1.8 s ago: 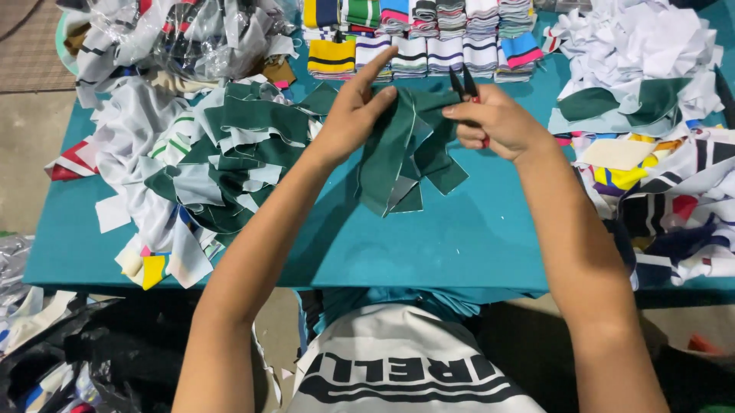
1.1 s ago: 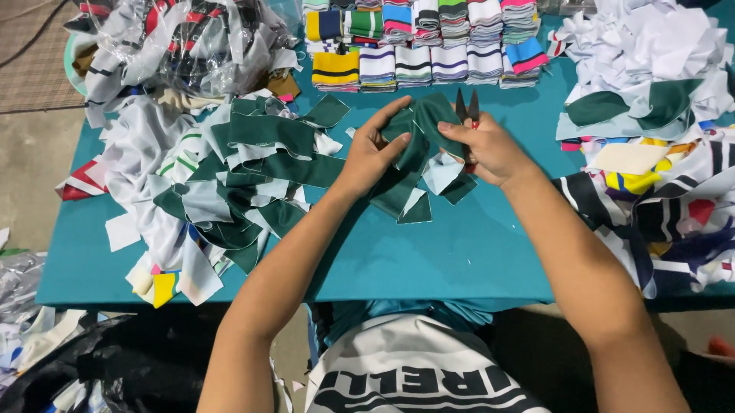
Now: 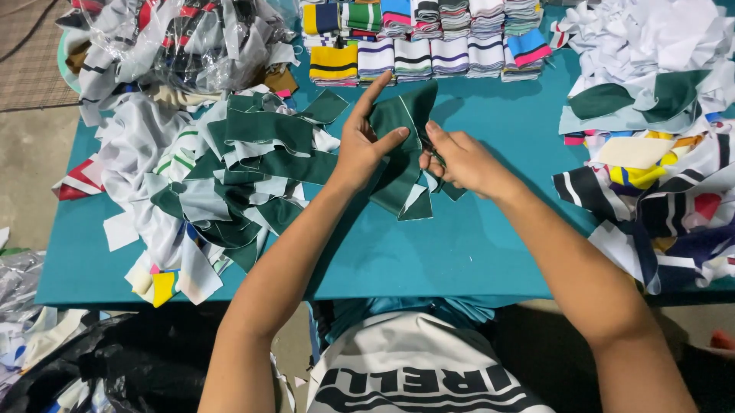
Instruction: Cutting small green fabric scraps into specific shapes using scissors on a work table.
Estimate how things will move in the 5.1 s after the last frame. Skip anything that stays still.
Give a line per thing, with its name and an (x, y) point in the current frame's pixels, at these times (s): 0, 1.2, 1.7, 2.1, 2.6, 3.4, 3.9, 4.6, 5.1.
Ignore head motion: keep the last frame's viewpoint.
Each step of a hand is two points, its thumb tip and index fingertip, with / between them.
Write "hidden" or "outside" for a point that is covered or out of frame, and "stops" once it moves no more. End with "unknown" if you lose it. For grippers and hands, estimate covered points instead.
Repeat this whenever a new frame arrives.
red-handled thread snips: (434, 151) (429, 144) (434, 146) (434, 144) (435, 143) (434, 143) (440, 140) (461, 116) (469, 113)
left hand: (406, 128)/(386, 74) (413, 132)/(388, 71) (414, 134)/(388, 70) (421, 139)/(398, 74) (426, 142)/(404, 76) (427, 149)/(408, 77) (416, 140)/(397, 70) (392, 113)/(393, 78) (389, 126)/(395, 78)
right hand: (430, 120)/(426, 165) (426, 121)/(430, 156) (429, 118)/(424, 158) (430, 117)/(431, 152) (431, 115)/(436, 147) (430, 116)/(437, 145) (437, 112)/(435, 144) (431, 125)/(440, 120) (445, 112)/(449, 118)

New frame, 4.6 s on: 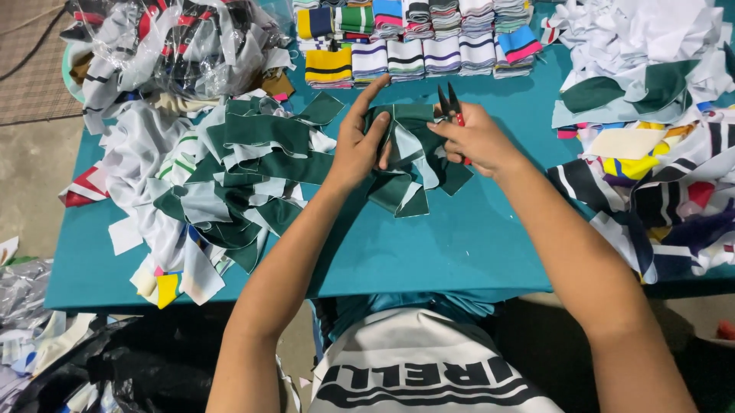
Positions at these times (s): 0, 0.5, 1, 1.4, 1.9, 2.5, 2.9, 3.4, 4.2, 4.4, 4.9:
red-handled thread snips: (455, 115) (463, 111) (529, 92) (546, 66) (437, 145) (423, 143) stops
dark green fabric scrap: (411, 143) (404, 135) (400, 126) (394, 126) (398, 132) (395, 125) (397, 127) (397, 126) (400, 127) stops
left hand: (386, 114)/(386, 79) (384, 127)/(388, 79) (368, 111)/(356, 70) (365, 109)/(360, 77) (392, 126)/(371, 70) (406, 129)/(380, 70) (410, 132)/(382, 71) (411, 131)/(381, 71) (415, 136)/(385, 72) stops
right hand: (426, 125)/(435, 119) (438, 112)/(443, 117) (494, 128)/(494, 122) (527, 83)/(536, 94) (427, 119)/(419, 152) (422, 116)/(424, 152) (423, 118)/(427, 152) (422, 119)/(430, 152) (426, 115)/(432, 150) stops

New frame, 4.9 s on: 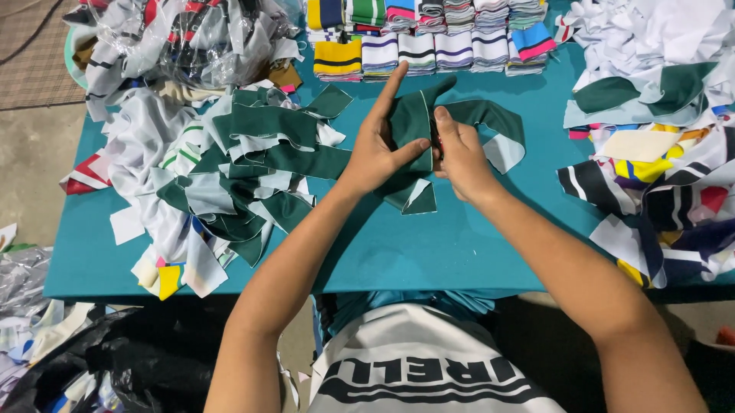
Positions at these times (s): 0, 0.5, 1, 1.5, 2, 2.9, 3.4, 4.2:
red-handled thread snips: (438, 139) (437, 139) (439, 138) (454, 122) (477, 107) (452, 117) (432, 143) (432, 142)
left hand: (426, 137)/(400, 66) (429, 140)/(405, 68) (433, 146)/(412, 72) (418, 129)/(392, 64) (416, 127)/(405, 72) (396, 110)/(375, 63) (413, 125)/(389, 63) (419, 129)/(392, 64)
right hand: (439, 109)/(438, 146) (440, 110)/(439, 145) (441, 108)/(442, 145) (463, 95)/(437, 131) (449, 99)/(472, 115) (462, 92)/(439, 115) (429, 119)/(431, 147) (428, 118)/(436, 146)

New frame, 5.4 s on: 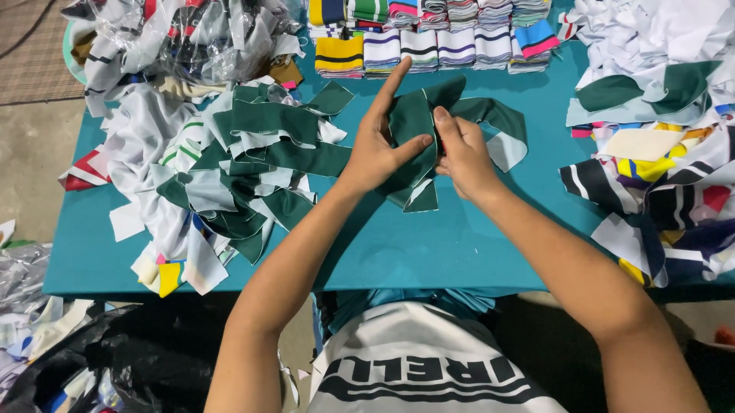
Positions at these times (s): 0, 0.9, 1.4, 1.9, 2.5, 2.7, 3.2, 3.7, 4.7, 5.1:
red-handled thread snips: (440, 140) (443, 139) (444, 140) (445, 136) (448, 127) (467, 134) (608, 82) (475, 115) stops
dark green fabric scrap: (415, 124) (417, 124) (420, 127) (413, 125) (404, 122) (370, 90) (349, 89) (410, 127) (415, 134) (421, 143)
left hand: (429, 135)/(405, 64) (432, 142)/(413, 65) (436, 151)/(418, 68) (432, 141)/(412, 66) (388, 100)/(372, 45) (349, 81)/(317, 28) (326, 85)/(324, 37) (392, 128)/(410, 66) (404, 113)/(393, 144) (424, 139)/(418, 123)
right hand: (438, 111)/(446, 142) (441, 109)/(446, 141) (443, 107)/(451, 140) (444, 106)/(443, 137) (419, 145)/(411, 135) (450, 161)/(440, 157) (563, 110)/(571, 98) (451, 126)/(440, 125) (443, 115)/(439, 104) (436, 128)/(426, 97)

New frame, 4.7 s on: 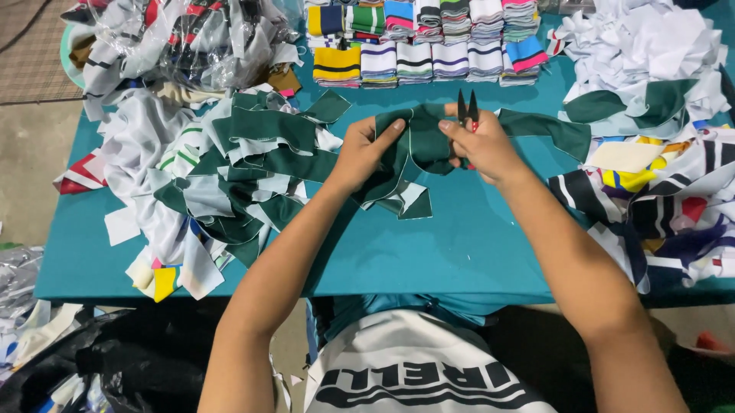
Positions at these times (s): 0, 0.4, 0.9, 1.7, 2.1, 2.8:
red-handled thread snips: (469, 119) (467, 124) (476, 117) (423, 150) (430, 147) (431, 144)
dark green fabric scrap: (413, 140) (419, 149) (420, 140) (397, 118) (402, 119) (403, 118)
left hand: (404, 119)/(392, 150) (423, 145)/(417, 130) (403, 120)/(409, 116) (404, 125)/(384, 87) (418, 137)/(395, 92) (420, 135)/(393, 87)
right hand: (441, 122)/(437, 112) (435, 135)/(425, 105) (444, 118)/(436, 92) (424, 125)/(413, 164) (430, 118)/(421, 156) (434, 118)/(424, 150)

